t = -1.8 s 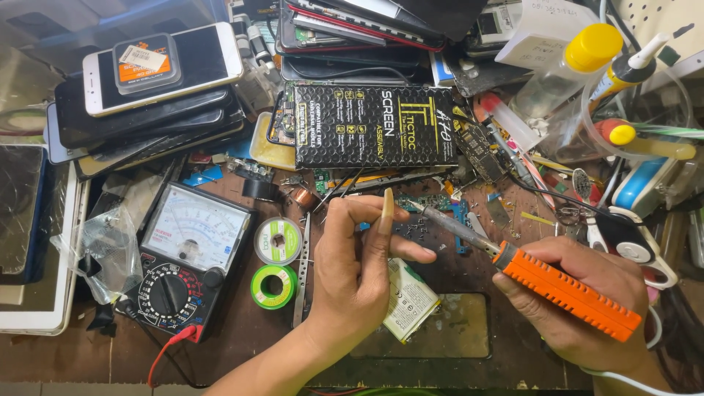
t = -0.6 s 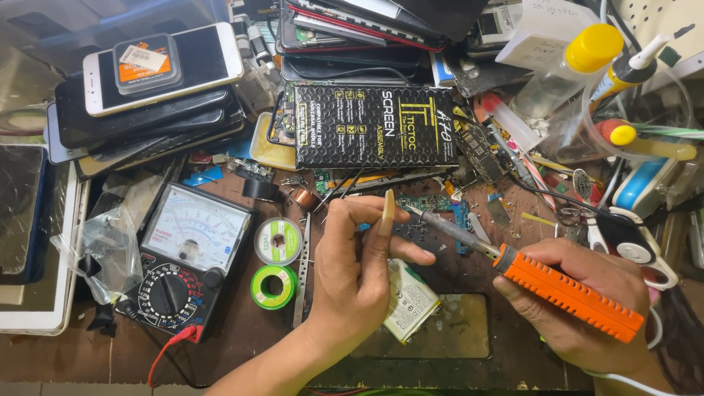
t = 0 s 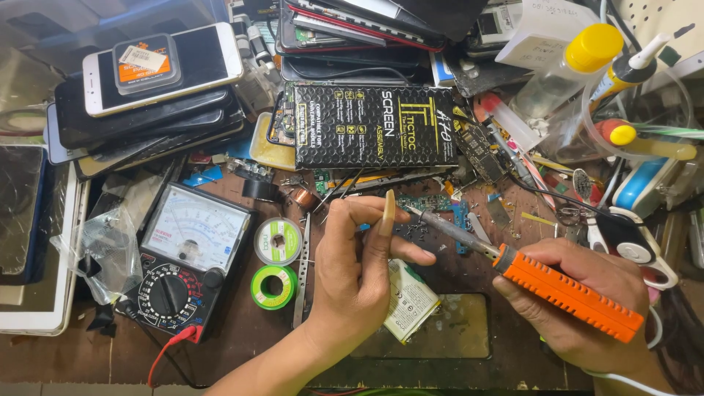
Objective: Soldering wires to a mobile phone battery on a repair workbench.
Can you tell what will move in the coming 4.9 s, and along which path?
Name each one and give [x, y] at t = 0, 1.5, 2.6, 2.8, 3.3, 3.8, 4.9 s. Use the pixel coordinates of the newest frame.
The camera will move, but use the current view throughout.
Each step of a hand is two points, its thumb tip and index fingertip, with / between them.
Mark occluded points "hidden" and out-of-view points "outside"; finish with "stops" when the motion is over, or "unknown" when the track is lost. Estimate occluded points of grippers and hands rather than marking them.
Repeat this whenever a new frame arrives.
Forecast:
orange soldering gun: [552, 285] [553, 286] [553, 286] [554, 286] [567, 286] [577, 287] [607, 250]
left hand: [381, 220]/[387, 227] [381, 219]/[387, 226] [381, 220]/[387, 227] [380, 219]/[386, 226] [381, 220]/[387, 224] [374, 209]/[372, 217] [399, 235]/[397, 234]
right hand: [502, 281]/[512, 269] [502, 282]/[515, 270] [503, 281]/[514, 271] [503, 281]/[516, 270] [513, 276]/[527, 267] [523, 275]/[542, 257] [609, 260]/[559, 264]

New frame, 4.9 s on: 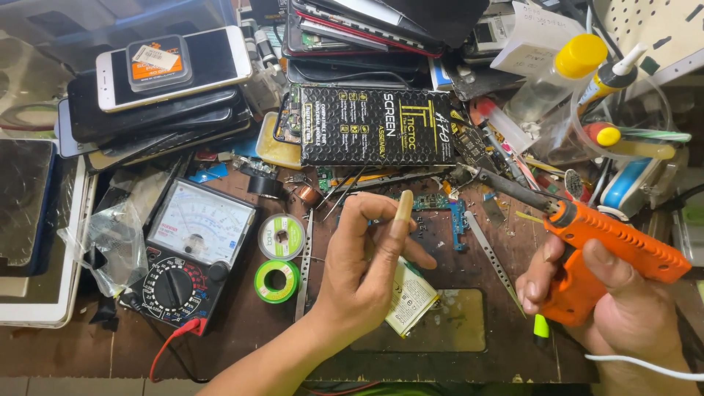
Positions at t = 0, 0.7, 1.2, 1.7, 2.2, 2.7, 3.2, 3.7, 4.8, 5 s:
orange soldering gun: [596, 240] [575, 243] [565, 250] [558, 250] [556, 251] stops
left hand: [404, 224]/[401, 224] [392, 219]/[398, 219] [391, 214]/[393, 218] stops
right hand: [598, 248]/[552, 255] [567, 252]/[530, 262] [551, 259]/[516, 266] [543, 262]/[511, 271] [539, 263]/[511, 271] stops

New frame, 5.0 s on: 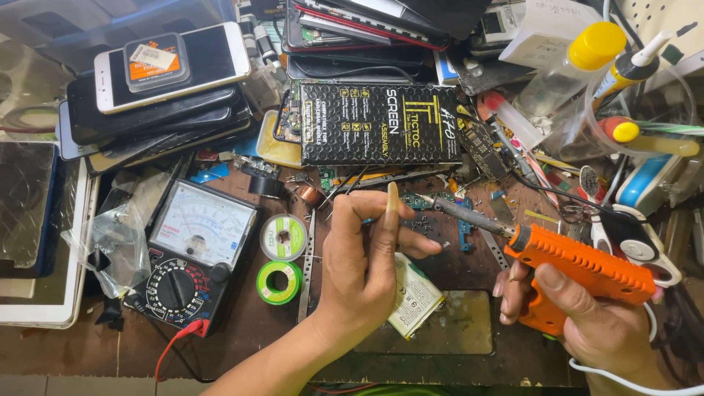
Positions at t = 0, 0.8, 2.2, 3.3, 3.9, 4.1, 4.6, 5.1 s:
orange soldering gun: [564, 256] [570, 259] [555, 279] stops
right hand: [546, 268]/[517, 276] [550, 271]/[519, 277] [524, 285]/[502, 282] stops

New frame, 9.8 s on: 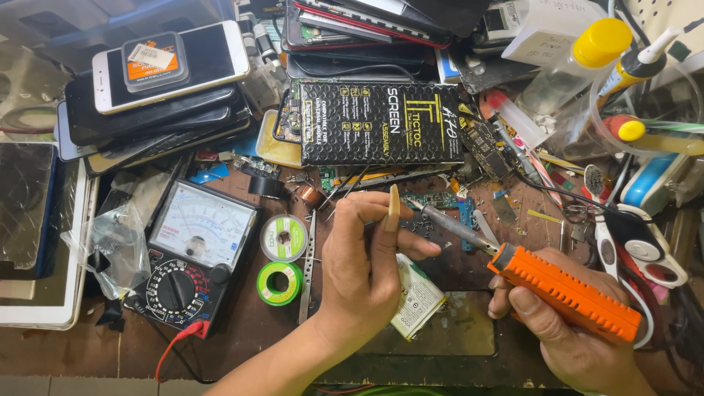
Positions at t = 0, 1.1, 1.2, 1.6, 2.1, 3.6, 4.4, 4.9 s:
orange soldering gun: [551, 284] [558, 284] [561, 287] [576, 288] [574, 290] [555, 289] stops
left hand: [387, 217]/[393, 221] [386, 217]/[392, 223] [385, 216]/[391, 222] [386, 206]/[382, 210] [378, 197]/[376, 207] [387, 206]/[388, 212] stops
right hand: [518, 290]/[497, 285] [526, 289]/[504, 290] [530, 290]/[507, 287] [548, 294]/[520, 275] [545, 296]/[517, 274] [520, 291]/[502, 294] [521, 290]/[503, 294] [518, 292]/[498, 291]

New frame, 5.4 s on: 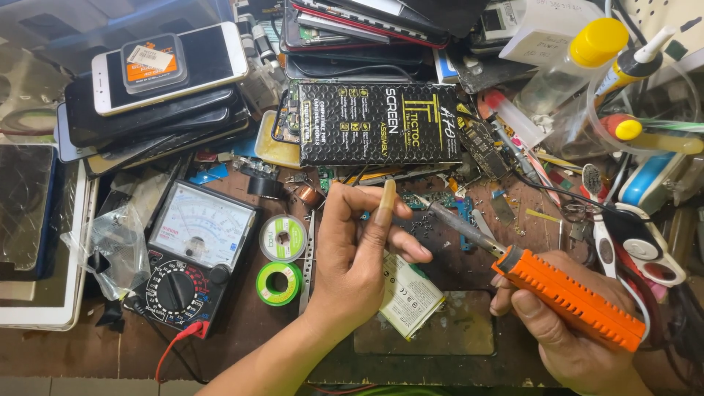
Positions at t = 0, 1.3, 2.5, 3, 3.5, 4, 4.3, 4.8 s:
orange soldering gun: [556, 289] [610, 291] outside [662, 360] [626, 367] [621, 369] [620, 370] [606, 379]
left hand: [386, 207]/[385, 213] [387, 207]/[385, 215] [427, 297]/[432, 303] [431, 335]/[428, 336] [435, 321]/[430, 326] [431, 319]/[425, 327] [428, 319]/[424, 329] [426, 316]/[423, 327]
right hand: [521, 290]/[502, 292] [581, 299]/[546, 296] [683, 346]/[650, 324] [631, 366]/[593, 358] [584, 374]/[578, 359] [582, 375]/[568, 354] [580, 377]/[565, 351] [570, 385]/[539, 346]

